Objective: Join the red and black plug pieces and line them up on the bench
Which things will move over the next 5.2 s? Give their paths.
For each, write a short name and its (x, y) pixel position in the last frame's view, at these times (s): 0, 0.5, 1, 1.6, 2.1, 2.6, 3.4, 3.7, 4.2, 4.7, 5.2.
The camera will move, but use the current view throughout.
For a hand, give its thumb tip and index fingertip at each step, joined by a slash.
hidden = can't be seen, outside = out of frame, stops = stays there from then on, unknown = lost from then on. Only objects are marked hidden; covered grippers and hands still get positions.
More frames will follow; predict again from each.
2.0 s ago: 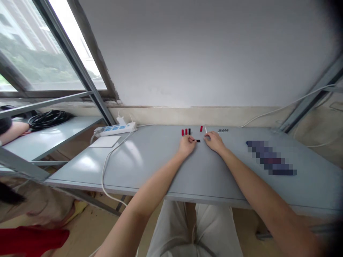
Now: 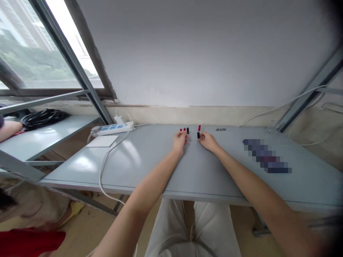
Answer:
black plug sleeve: (198, 135) (194, 132) stops
red plug sleeve: (199, 128) (199, 128) (199, 128) (199, 128) (198, 133) (198, 140) (198, 138) (196, 135) (197, 136) (198, 138) (202, 132)
left hand: (186, 131)/(188, 134) (185, 133)/(185, 135) (186, 134)/(186, 136) (190, 135)/(190, 138) (195, 140)/(195, 133) (196, 141)/(197, 142) (196, 138)/(196, 138) (193, 135)/(193, 135) (195, 136)/(194, 137) (196, 139)/(195, 139) (187, 133)/(189, 136)
right hand: (199, 140)/(198, 138) (194, 137)/(194, 136) (194, 136)/(195, 136) (197, 131)/(202, 129) (198, 136)/(198, 135) (200, 141)/(198, 143) (203, 138)/(201, 138) (204, 138)/(203, 138) (203, 138)/(201, 138) (202, 139)/(200, 138) (202, 137)/(203, 136)

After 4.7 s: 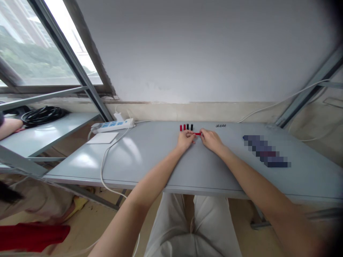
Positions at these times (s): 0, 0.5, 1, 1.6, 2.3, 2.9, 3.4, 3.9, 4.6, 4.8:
red plug sleeve: (198, 134) (201, 128) (198, 128) (197, 127) (197, 127) (197, 127) (197, 127) (198, 127) (197, 129) (196, 134)
left hand: (195, 135)/(195, 135) (187, 129)/(188, 132) (189, 131)/(189, 134) (195, 140)/(196, 142) (196, 141)/(197, 144) (196, 141)/(196, 143) (192, 139)/(193, 141) (191, 139)/(192, 140) (191, 136)/(192, 135) (195, 136)/(193, 129)
right hand: (202, 135)/(200, 135) (202, 133)/(202, 132) (197, 133)/(197, 132) (201, 137)/(201, 134) (201, 139)/(200, 136) (201, 139)/(200, 136) (203, 134)/(202, 132) (195, 133)/(196, 131) (195, 133)/(196, 132) (196, 138)/(195, 138)

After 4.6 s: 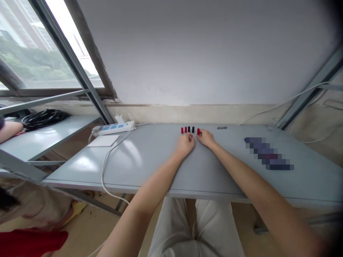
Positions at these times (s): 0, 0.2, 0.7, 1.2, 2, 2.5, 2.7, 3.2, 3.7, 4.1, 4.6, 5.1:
red plug sleeve: (198, 131) (198, 136) (199, 136) (197, 135) (197, 137) (200, 138) (205, 133) (204, 126) stops
left hand: (193, 138)/(193, 137) (196, 139)/(195, 132) (194, 135)/(196, 138) (193, 134)/(195, 137) (196, 137)/(196, 137) (197, 140)/(199, 137) (196, 139)/(198, 137) (197, 141)/(199, 141) (198, 141)/(200, 143) (198, 142)/(201, 143) (197, 141)/(198, 138) (195, 138)/(192, 125)
right hand: (197, 135)/(198, 135) (198, 140)/(196, 140) (201, 139)/(199, 139) (200, 137)/(199, 137) (201, 138)/(201, 138) (200, 141)/(200, 140) (203, 135)/(205, 136) (202, 129)/(203, 131) (203, 128)/(204, 129) (206, 130)/(205, 132) (207, 133)/(209, 133) (206, 138)/(206, 140)

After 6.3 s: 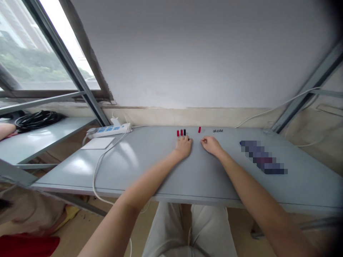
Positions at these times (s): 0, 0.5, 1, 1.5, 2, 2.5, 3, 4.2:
black plug sleeve: (189, 138) (193, 141) (191, 139) (189, 139) (190, 141) (192, 143) (192, 146) (201, 133)
left hand: (188, 144)/(192, 142) (189, 141)/(191, 139) (188, 138)/(189, 137) (185, 138)/(187, 137) (186, 139)/(187, 139) (193, 142)/(192, 141) (193, 143)/(192, 143) (193, 147)/(195, 147)
right hand: (202, 142)/(201, 144) (198, 138)/(198, 141) (194, 136)/(196, 143) (195, 139)/(194, 140) (195, 144)/(193, 144) (194, 144)/(194, 143) (192, 147)/(192, 146) (202, 135)/(203, 135)

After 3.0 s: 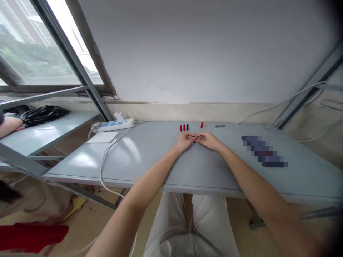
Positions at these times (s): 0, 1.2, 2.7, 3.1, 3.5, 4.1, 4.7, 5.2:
black plug sleeve: (188, 127) (188, 127) (188, 127) (191, 128) (195, 129) (194, 131) stops
black plug sleeve: (195, 140) (204, 128) stops
left hand: (196, 137)/(195, 137) (196, 141)/(198, 142) (192, 139)/(193, 131) (190, 134)/(188, 122) (190, 129)/(193, 128) (189, 130)/(191, 128) (189, 129)/(191, 130) (193, 131)/(190, 129)
right hand: (195, 141)/(195, 141) (204, 130)/(205, 130) (207, 133)/(209, 132) (204, 135)/(204, 137) (203, 130)/(202, 132) (199, 128)/(199, 134) (198, 132)/(197, 129) (199, 133)/(197, 132)

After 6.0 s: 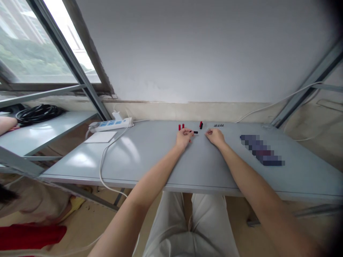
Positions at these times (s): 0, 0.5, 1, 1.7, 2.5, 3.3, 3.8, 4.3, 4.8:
red plug sleeve: (180, 127) (180, 127) (180, 127) (180, 127) (180, 127) (180, 127) (180, 127) (180, 127) (176, 118)
red plug sleeve: (183, 126) (183, 126) (183, 126) (183, 126) (183, 126) (177, 130) (173, 133) stops
left hand: (194, 132)/(192, 132) (195, 135)/(195, 133) (200, 132)/(201, 131) (201, 131)/(201, 131) (202, 131)/(198, 131) (187, 133)/(183, 119) (188, 129)/(187, 132) (163, 124)/(162, 121) (170, 128)/(169, 125)
right hand: (206, 134)/(206, 135) (205, 132)/(206, 133) (205, 132)/(205, 133) (205, 132)/(205, 132) (205, 131)/(206, 131) (208, 133)/(209, 134) (202, 133)/(203, 135) (186, 133)/(184, 128) (178, 123)/(178, 121)

